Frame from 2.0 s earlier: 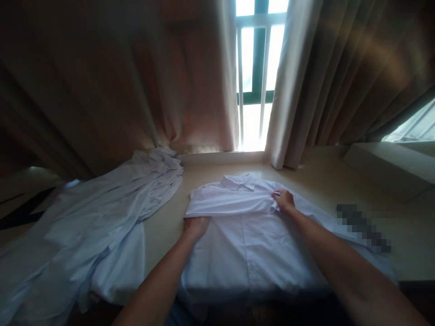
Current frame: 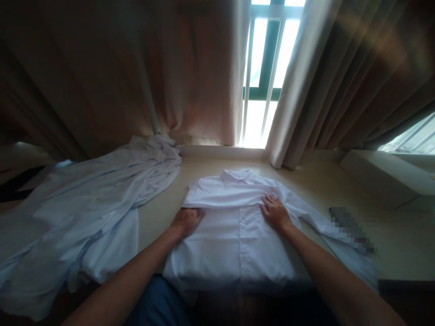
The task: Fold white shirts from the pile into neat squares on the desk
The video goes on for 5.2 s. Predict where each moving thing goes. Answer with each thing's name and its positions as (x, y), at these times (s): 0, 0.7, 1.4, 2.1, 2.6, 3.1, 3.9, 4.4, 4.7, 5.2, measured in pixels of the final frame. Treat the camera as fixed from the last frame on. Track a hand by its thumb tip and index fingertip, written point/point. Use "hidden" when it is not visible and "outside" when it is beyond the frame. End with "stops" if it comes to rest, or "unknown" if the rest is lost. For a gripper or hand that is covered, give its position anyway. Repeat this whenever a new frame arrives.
left hand: (202, 214)/(201, 210) (189, 213)/(193, 207) (189, 215)/(192, 213) (188, 213)/(189, 212) (189, 212)/(190, 210) (188, 213)/(190, 210) (179, 235)/(177, 242) (161, 267)/(165, 268) (155, 282)/(161, 287) (219, 229)/(221, 219)
right hand: (261, 206)/(261, 198) (231, 185)/(232, 185) (196, 178)/(199, 180) (195, 197)/(196, 188) (186, 197)/(188, 186) (191, 202)/(190, 192) (187, 205)/(187, 193) (184, 211)/(185, 199) (182, 211)/(184, 196) (285, 229)/(286, 215)

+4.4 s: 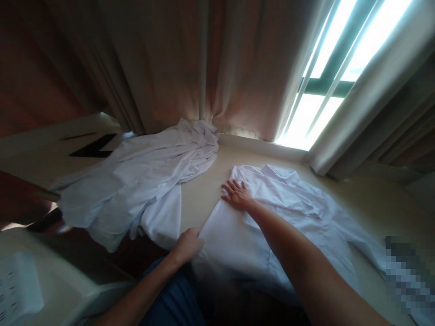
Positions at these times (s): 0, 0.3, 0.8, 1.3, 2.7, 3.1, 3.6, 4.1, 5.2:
white collared shirt: (271, 225) (272, 227) (281, 227) (281, 225) (276, 221) stops
left hand: (199, 241)/(202, 243) (195, 253)/(199, 258) (255, 223)/(257, 214) (321, 217)/(323, 209) (313, 208)/(313, 203) (314, 209)/(316, 208) (319, 214)/(319, 212) (324, 214)/(321, 207) (325, 217)/(319, 207)
right hand: (222, 196)/(223, 186) (222, 196)/(224, 182) (328, 244)/(331, 229) (354, 244)/(345, 238) (323, 211)/(319, 204) (320, 210)/(321, 208) (328, 214)/(329, 210) (329, 217)/(324, 206) outside

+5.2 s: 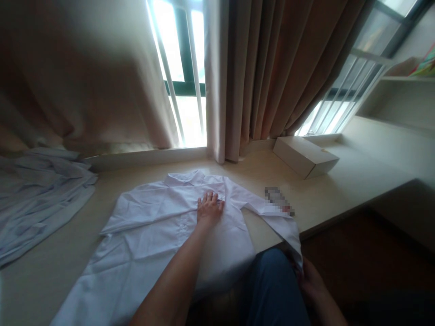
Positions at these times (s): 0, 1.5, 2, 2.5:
right hand: (296, 254)/(293, 260) (320, 147)/(324, 158) (316, 162)/(308, 164) (283, 167)/(283, 168)

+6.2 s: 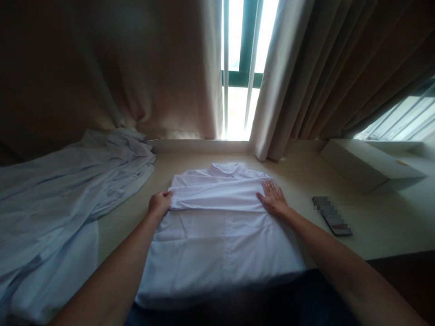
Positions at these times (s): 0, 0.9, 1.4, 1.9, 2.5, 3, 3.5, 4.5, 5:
white collared shirt: (224, 223) (232, 225) (233, 225) (232, 225) (233, 224) (231, 224) (235, 223) stops
left hand: (173, 193)/(171, 197) (191, 198)/(187, 190) (199, 210)/(194, 197) (198, 210)/(192, 196) (193, 205)/(186, 195) (192, 206)/(185, 195) (194, 208)/(183, 195) (194, 207)/(182, 194) (217, 196)/(211, 185)
right hand: (259, 194)/(263, 183) (259, 196)/(266, 184) (260, 200)/(265, 188) (269, 198)/(273, 190) (268, 199)/(273, 190) (269, 198)/(274, 190) (218, 207)/(223, 192) (263, 186)/(272, 179) (262, 187)/(270, 177)

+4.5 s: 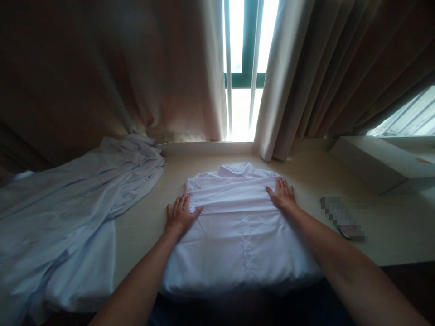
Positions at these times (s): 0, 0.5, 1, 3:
white collared shirt: (239, 223) (241, 221) (238, 221) (238, 237)
left hand: (200, 207)/(189, 195) (222, 197)/(217, 186) (211, 190)/(204, 180) (175, 284)/(159, 288)
right hand: (268, 187)/(278, 179) (268, 187)/(275, 178) (264, 188)/(273, 178) (323, 279)/(319, 273)

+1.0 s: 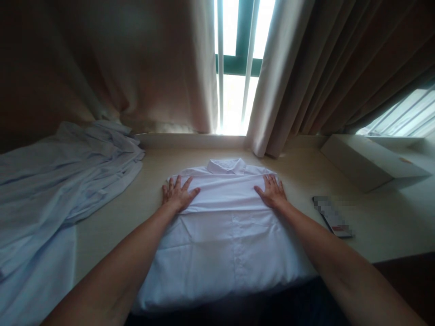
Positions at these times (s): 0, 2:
white collared shirt: (228, 222) (228, 242)
left hand: (198, 188)/(190, 177) (152, 301)/(132, 307)
right hand: (256, 186)/(266, 176) (316, 284)/(311, 276)

